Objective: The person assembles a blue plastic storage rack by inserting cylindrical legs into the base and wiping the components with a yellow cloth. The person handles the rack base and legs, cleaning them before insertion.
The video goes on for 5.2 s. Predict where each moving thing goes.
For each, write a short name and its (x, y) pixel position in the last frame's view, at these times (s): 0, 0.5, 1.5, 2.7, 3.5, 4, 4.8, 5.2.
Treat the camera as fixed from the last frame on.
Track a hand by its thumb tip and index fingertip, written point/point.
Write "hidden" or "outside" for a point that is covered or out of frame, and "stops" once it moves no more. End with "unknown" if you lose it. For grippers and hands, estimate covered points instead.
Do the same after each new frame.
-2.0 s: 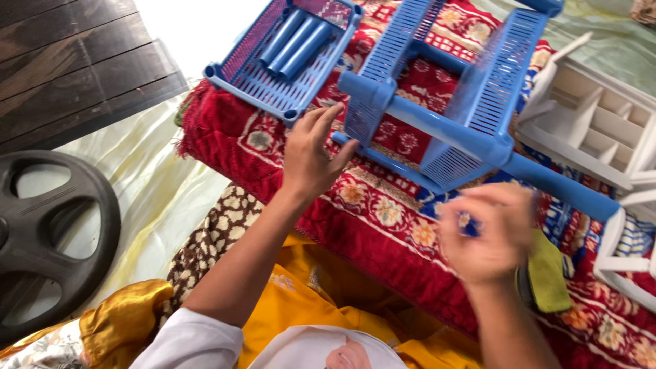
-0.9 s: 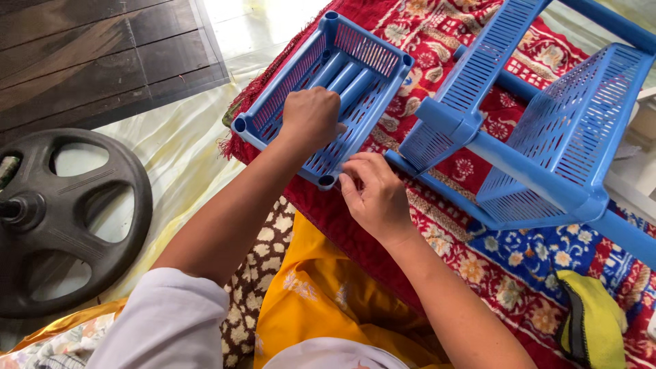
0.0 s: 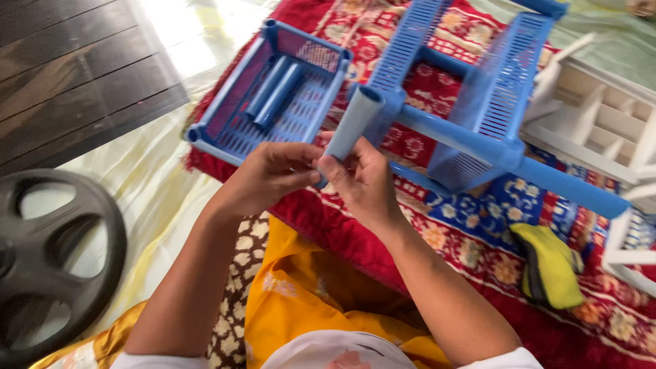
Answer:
blue plastic two-tier rack: (461, 94) (461, 94) (454, 70) (438, 68) (428, 121) (407, 135) (402, 142) (416, 113)
blue cylindrical plastic leg: (346, 133) (538, 244) (609, 225) (554, 209) (611, 213) (600, 212) (589, 217) (591, 217)
left hand: (318, 174)/(329, 165) (417, 197)/(411, 179) (430, 126)/(422, 112) (515, 103)/(506, 26) (406, 229)/(417, 215) (393, 229)/(403, 210) (392, 241)/(399, 223) (416, 218)/(420, 198)
right hand: (326, 160)/(325, 142) (502, 232)/(498, 231) (570, 204)/(569, 203) (520, 199)/(522, 189) (572, 198)/(570, 203) (577, 199)/(575, 202) (574, 206)/(565, 211) (577, 206)/(568, 209)

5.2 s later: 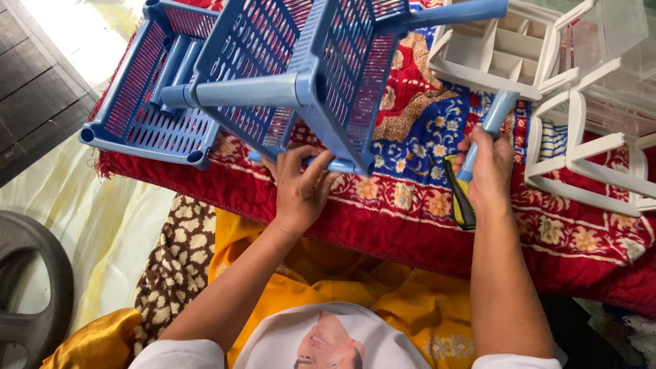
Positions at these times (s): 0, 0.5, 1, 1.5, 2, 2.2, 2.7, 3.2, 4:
blue plastic two-tier rack: (302, 72) (314, 56) (315, 60) (309, 58) (300, 46) (298, 50) (305, 57) (309, 59) (318, 64)
blue cylindrical plastic leg: (487, 134) (495, 132) (472, 134) (488, 109) (481, 98) (478, 102) (480, 112) (481, 121) (479, 133)
left hand: (335, 176)/(331, 155) (355, 150)/(347, 126) (359, 152)/(342, 119) (340, 109)/(323, 88) (317, 95)/(325, 85) (320, 102)/(325, 91) (327, 111)/(334, 99) (333, 117)/(337, 105) (338, 126)/(341, 115)
right hand: (477, 128)/(472, 134) (490, 135)/(483, 126) (461, 133)/(462, 128) (481, 107)/(480, 95) (467, 92)/(470, 79) (465, 98)/(468, 84) (469, 109)/(472, 97) (470, 117)/(473, 103) (467, 131)/(471, 118)

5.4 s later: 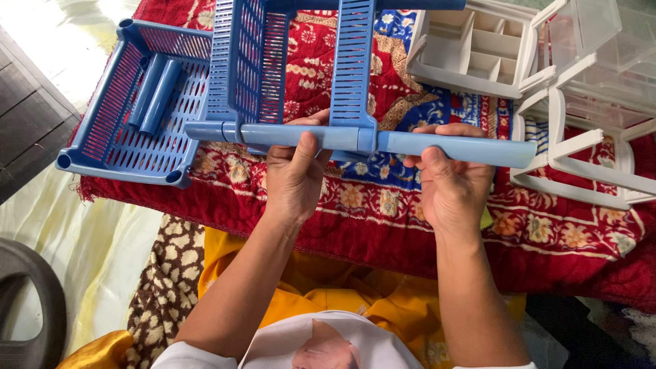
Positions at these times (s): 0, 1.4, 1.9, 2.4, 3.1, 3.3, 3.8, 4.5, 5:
blue plastic two-tier rack: (295, 74) (311, 84) (303, 86) (298, 88) (293, 87) (294, 86) (292, 73) (310, 45) (305, 50)
blue cylindrical plastic leg: (456, 149) (448, 166) (445, 167) (441, 173) (437, 174) (436, 173) (432, 174) (409, 144) (391, 151)
left hand: (308, 134)/(313, 123) (347, 195)/(317, 189) (354, 175)/(331, 143) (355, 181)/(328, 151) (354, 183)/(327, 157) (352, 183)/(327, 157) (352, 182)/(326, 159) (335, 144)/(332, 124) (322, 149)/(325, 130)
right hand: (429, 152)/(443, 130) (449, 173)/(457, 155) (441, 173)/(451, 148) (435, 179)/(443, 160) (431, 179)/(439, 162) (430, 180)/(438, 163) (425, 180)/(435, 164) (409, 153)/(417, 135) (391, 161)/(398, 148)

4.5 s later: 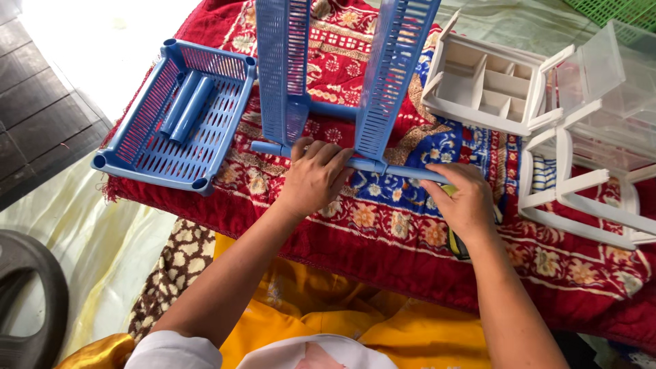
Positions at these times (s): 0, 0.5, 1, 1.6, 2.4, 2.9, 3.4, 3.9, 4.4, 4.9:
blue plastic two-tier rack: (333, 77) (327, 80) (337, 140) stops
blue cylindrical plastic leg: (422, 174) (404, 179) (410, 186) stops
blue cylindrical plastic leg: (192, 109) (192, 109) (192, 109) (208, 111) (304, 205) (370, 226) (369, 226) (364, 230) (348, 218) (368, 245)
yellow cloth with dark edge: (459, 220) (459, 220) (459, 220) (459, 220) (459, 220) (455, 222) (389, 229) (372, 235) (370, 258) (388, 228)
left hand: (350, 170)/(349, 150) (337, 173)/(341, 155) (248, 171)/(243, 163) (205, 128)/(204, 124) (305, 227)/(313, 197) (353, 216)/(374, 223) (335, 213)/(372, 219) (349, 220)/(372, 230) (335, 208)/(359, 209) (359, 241)/(367, 219)
right hand: (422, 183)/(431, 166) (404, 189)/(411, 176) (327, 182)/(333, 183) (253, 179)/(259, 176) (380, 189)/(387, 185) (448, 224)/(462, 198) (376, 250)/(377, 225) (364, 257)/(366, 234) (360, 292)/(356, 264) (374, 250)/(376, 225)

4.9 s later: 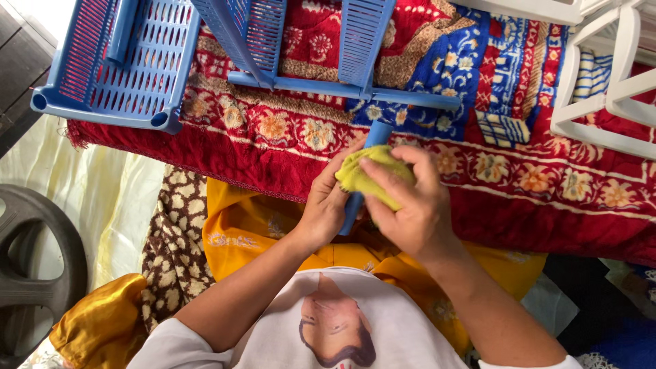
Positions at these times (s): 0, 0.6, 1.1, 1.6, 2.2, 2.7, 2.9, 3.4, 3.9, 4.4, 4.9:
blue cylindrical plastic leg: (364, 178) (356, 181) (355, 183) (351, 165) (354, 175) (336, 149) (350, 167) (352, 183) (339, 160) (350, 159) (356, 190)
yellow cloth with dark edge: (374, 174) (382, 155) (383, 153) (360, 177) (377, 170) (340, 212) (362, 178) (400, 155) (353, 173) (368, 181) (398, 171)
left hand: (354, 174)/(363, 146) (348, 160)/(369, 156) (345, 156)/(367, 164) (332, 151)/(360, 155) (346, 163)/(361, 140) (321, 133)/(333, 111) (335, 149)/(352, 133) (342, 165)/(359, 144) (321, 142)/(339, 128) (338, 149)/(346, 134) (351, 157)/(366, 155)
right hand: (372, 184)/(371, 156) (375, 172)/(378, 141) (369, 165)/(378, 137) (350, 196)/(350, 167) (365, 178)/(369, 150) (337, 228)/(330, 200) (352, 196)/(354, 169) (389, 159)/(398, 132) (346, 184)/(351, 155) (357, 181)/(370, 160) (387, 153)/(395, 119)

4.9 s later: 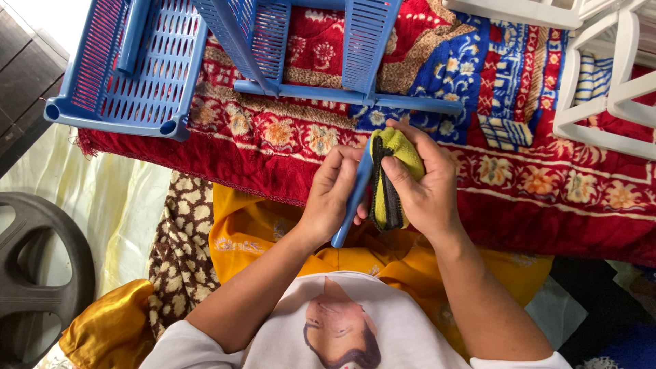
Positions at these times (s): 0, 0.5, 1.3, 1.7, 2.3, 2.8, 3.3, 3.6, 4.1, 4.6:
blue plastic two-tier rack: (304, 43) (304, 43) (304, 43) (304, 43) outside outside outside outside outside outside
blue cylindrical plastic leg: (418, 104) (418, 104) (418, 104) (418, 104) (418, 104) outside outside outside outside hidden
blue cylindrical plastic leg: (355, 193) (339, 164) (328, 146) (384, 141) (444, 105) (436, 105) (448, 98) (430, 77) (431, 87) (437, 55)
yellow cloth with dark edge: (395, 174) (358, 189) (484, 140) (506, 153) stops
left hand: (350, 161)/(365, 160) (321, 135)/(337, 137) (306, 115)/(331, 104) (380, 125)/(394, 110) outside outside/(238, 19) outside/(279, 19) (274, 34)/(298, 53) (366, 115)/(373, 128) (360, 113)/(315, 51)
right hand: (384, 156)/(392, 123) (349, 198)/(355, 176) (474, 134)/(493, 104) (371, 168)/(377, 127) (425, 109)/(425, 102) (416, 100)/(414, 98) (432, 86)/(426, 90) (413, 64)/(402, 54) (416, 71)/(412, 52) (398, 57)/(406, 43)

